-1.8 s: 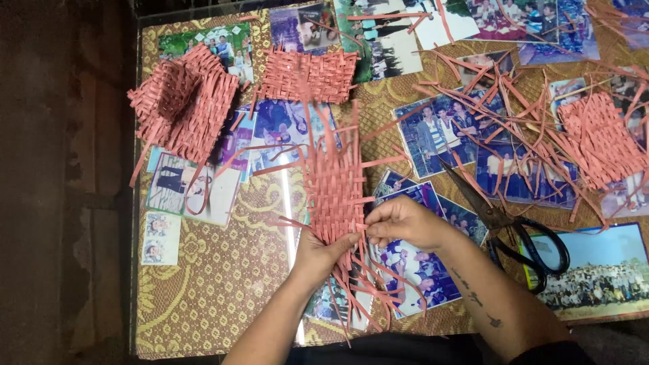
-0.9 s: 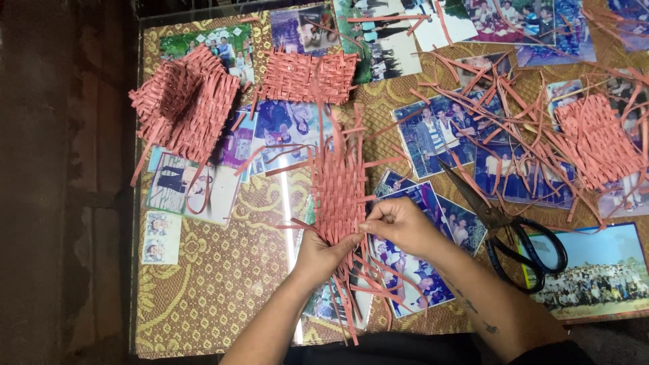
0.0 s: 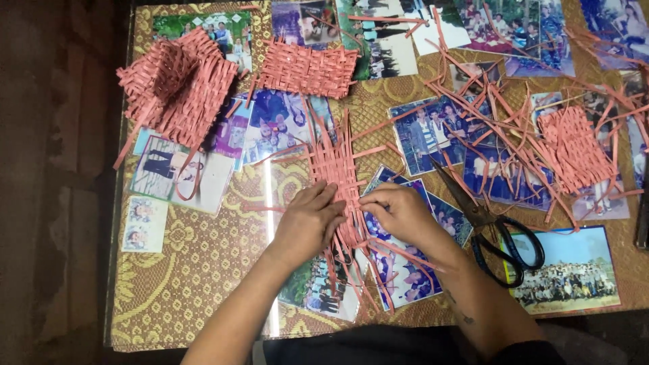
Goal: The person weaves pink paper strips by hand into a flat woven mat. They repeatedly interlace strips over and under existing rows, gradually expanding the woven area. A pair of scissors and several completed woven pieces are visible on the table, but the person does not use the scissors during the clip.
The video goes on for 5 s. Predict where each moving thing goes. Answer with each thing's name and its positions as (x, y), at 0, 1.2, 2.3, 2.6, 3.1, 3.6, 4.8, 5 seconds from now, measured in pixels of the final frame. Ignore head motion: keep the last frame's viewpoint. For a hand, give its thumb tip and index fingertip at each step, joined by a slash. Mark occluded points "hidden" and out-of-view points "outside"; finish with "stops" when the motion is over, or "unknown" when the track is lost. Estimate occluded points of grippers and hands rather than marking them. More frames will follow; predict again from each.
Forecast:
unfinished pink woven mat with loose strip ends: (339, 195) (338, 206) (347, 202) (349, 207) (337, 215) (342, 213) (348, 206) (415, 117)
left hand: (345, 217)/(345, 206) (319, 240)/(325, 220) (332, 229)/(335, 224) (334, 227)/(338, 220) (314, 252)/(308, 246) (330, 255)/(329, 242) (242, 192)/(244, 154) outside
right hand: (363, 206)/(357, 203) (344, 225)/(341, 213) (354, 239)/(354, 221) (366, 215)/(357, 210) (341, 239)/(342, 209) (347, 231)/(353, 198) (374, 211)/(369, 206) (440, 129)/(442, 117)

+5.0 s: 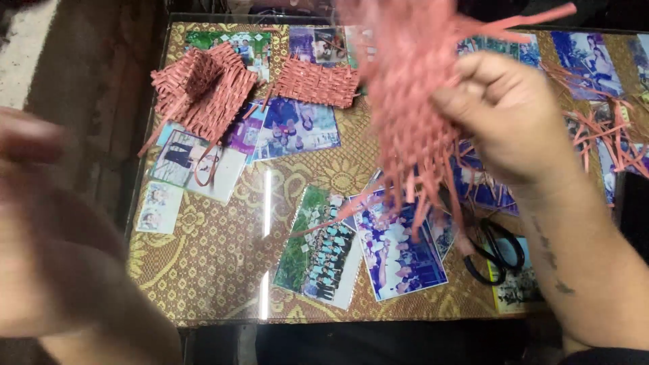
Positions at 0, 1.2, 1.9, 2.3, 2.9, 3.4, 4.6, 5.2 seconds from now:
unfinished pink woven mat with loose strip ends: (414, 86) (353, 218) (352, 228) (353, 229) (342, 220) stops
left hand: (21, 168)/(55, 142) (327, 200)/(337, 194) (329, 212)/(333, 215) (332, 213)/(331, 217) (345, 217)/(318, 198) (341, 231)/(311, 208) (342, 214)/(330, 208) (342, 218)/(327, 205)
right hand: (432, 95)/(433, 86) (365, 206)/(365, 189) (351, 213)/(350, 201) (351, 214)/(350, 206) (364, 220)/(367, 217) (344, 211)/(336, 202) (352, 213)/(350, 198) (350, 218)/(343, 203)

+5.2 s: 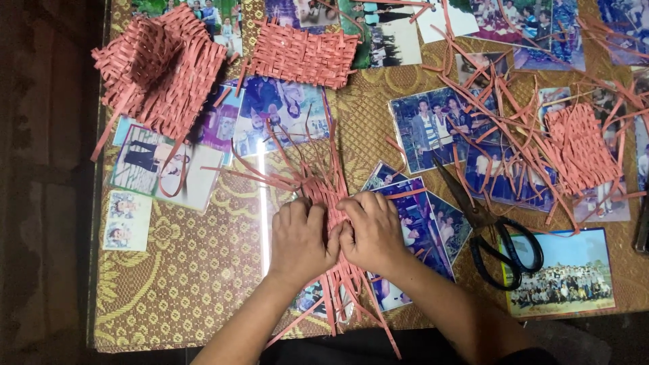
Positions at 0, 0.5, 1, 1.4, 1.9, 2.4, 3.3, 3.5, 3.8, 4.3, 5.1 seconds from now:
unfinished pink woven mat with loose strip ends: (334, 231) (332, 232) (332, 232) (333, 236) (334, 237) (342, 240) (338, 244) (340, 242) (342, 242) (344, 241) (332, 240)
left hand: (339, 228)/(321, 211) (339, 229)/(319, 215) (339, 228)/(319, 214) (339, 230)/(320, 220) (338, 227)/(332, 211) (340, 225)/(347, 204) (341, 228)/(337, 203) (345, 227)/(334, 202) (346, 228)/(338, 205) (346, 227)/(338, 207) (310, 216)/(297, 186)
right hand: (348, 226)/(340, 210) (346, 227)/(339, 211) (347, 225)/(340, 211) (347, 227)/(341, 215) (375, 217)/(377, 216) (404, 208)/(404, 201) (359, 205)/(354, 200) (359, 207)/(354, 202) (361, 208)/(358, 210) stops

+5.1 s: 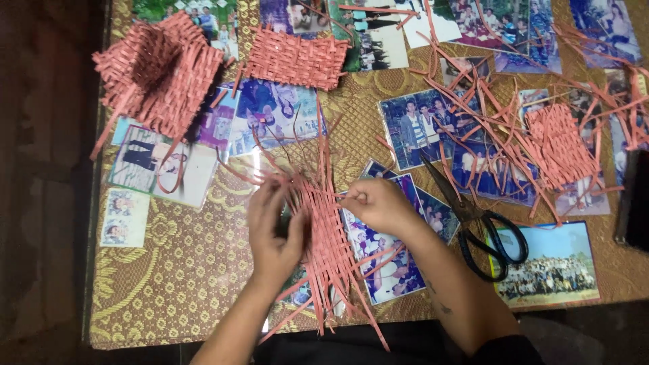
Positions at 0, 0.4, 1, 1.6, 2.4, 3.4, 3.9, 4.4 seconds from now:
unfinished pink woven mat with loose strip ends: (323, 235) (317, 246) (327, 245) (326, 249) (326, 251) (334, 254) (334, 256) (336, 259)
left hand: (301, 210)/(288, 181) (298, 231)/(299, 212) (332, 224)/(325, 210) (329, 231)/(323, 220) (317, 232)/(321, 221) (318, 242)/(327, 244) (321, 236)/(325, 233) (328, 233)/(335, 237)
right hand: (347, 206)/(348, 209) (352, 223)/(355, 227) (348, 221)/(346, 222) (347, 219)/(344, 224) (348, 221)/(345, 220) (347, 224)/(349, 229) (349, 232)/(351, 235) (351, 231)/(351, 234)

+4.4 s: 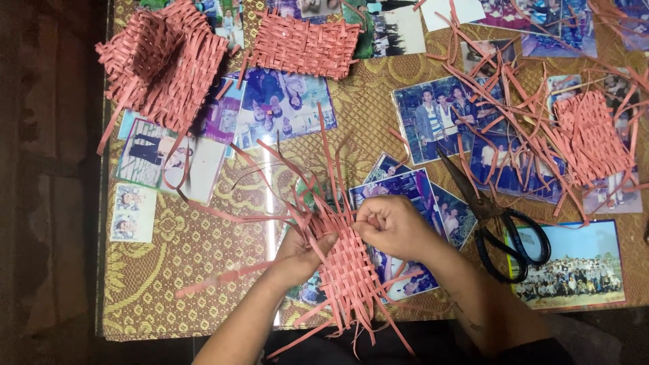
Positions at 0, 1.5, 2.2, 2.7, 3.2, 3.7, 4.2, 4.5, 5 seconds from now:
left hand: (336, 232)/(343, 236) (332, 233)/(338, 230) (328, 237)/(337, 228) (318, 250)/(327, 245) (310, 246)/(315, 248) (322, 236)/(327, 238) (316, 235)/(325, 238) (324, 238)/(331, 239) (321, 245)/(324, 248)

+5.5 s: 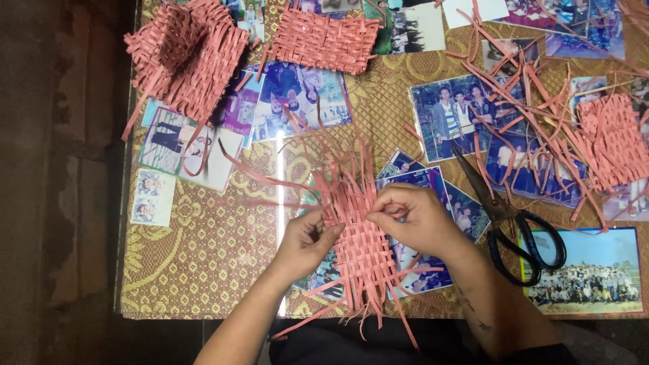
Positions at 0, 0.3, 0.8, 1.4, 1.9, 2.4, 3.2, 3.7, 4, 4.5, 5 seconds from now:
left hand: (337, 228)/(336, 234) (340, 218)/(342, 228) (351, 209)/(359, 216) (339, 224)/(337, 241) (332, 223)/(334, 240) (331, 226)/(339, 242) (329, 228)/(338, 239) (340, 233)/(330, 249) (337, 234)/(330, 249) (339, 234)/(331, 251) (338, 231)/(329, 209)
right hand: (372, 219)/(373, 216) (383, 219)/(386, 217) (378, 217)/(385, 223) (371, 220)/(377, 219) (387, 220)/(383, 219) (376, 216)/(376, 216) (375, 223)/(376, 220) (369, 223)/(371, 218) (395, 218)/(385, 211) (386, 233)/(387, 222) (386, 214)/(382, 212)

